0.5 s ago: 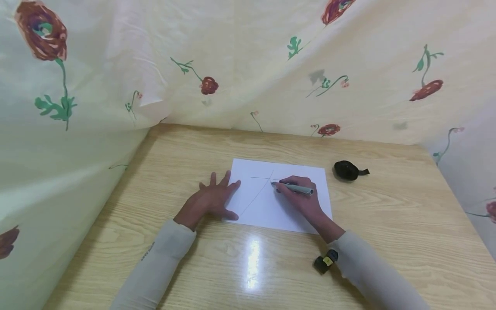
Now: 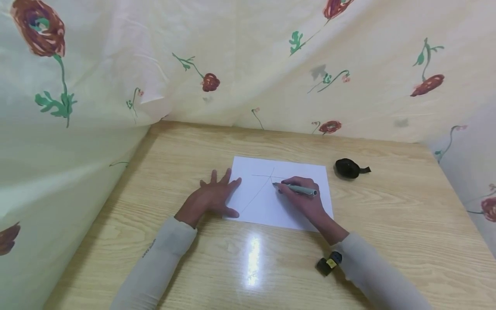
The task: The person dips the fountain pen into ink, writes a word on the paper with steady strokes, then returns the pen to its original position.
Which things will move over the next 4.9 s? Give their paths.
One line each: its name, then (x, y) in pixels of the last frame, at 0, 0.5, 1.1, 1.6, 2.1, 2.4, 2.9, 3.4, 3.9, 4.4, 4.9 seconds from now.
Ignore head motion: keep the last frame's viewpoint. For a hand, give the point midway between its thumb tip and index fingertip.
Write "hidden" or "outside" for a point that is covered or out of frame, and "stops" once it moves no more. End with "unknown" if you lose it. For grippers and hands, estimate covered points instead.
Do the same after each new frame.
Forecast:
grey-green pen: (295, 188) (295, 192) (300, 201) (304, 207) (306, 213) (308, 217) (311, 222) (315, 225) (319, 229) (321, 229) (324, 226)
right hand: (288, 185) (287, 189) (291, 198) (294, 203) (296, 208) (297, 212) (300, 217) (303, 220) (306, 223) (308, 223) (310, 219)

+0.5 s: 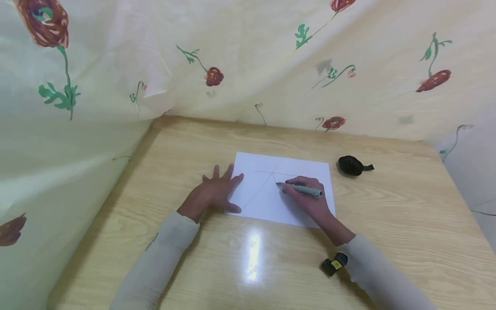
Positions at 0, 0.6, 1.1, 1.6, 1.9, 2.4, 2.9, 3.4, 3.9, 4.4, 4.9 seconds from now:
grey-green pen: (299, 188) (304, 197) (308, 203) (310, 209) (312, 213) (315, 218) (319, 221) (323, 225) (325, 225) (328, 222) (335, 216)
right hand: (291, 185) (295, 194) (298, 199) (300, 204) (301, 208) (304, 213) (307, 216) (310, 219) (312, 219) (314, 215) (321, 208)

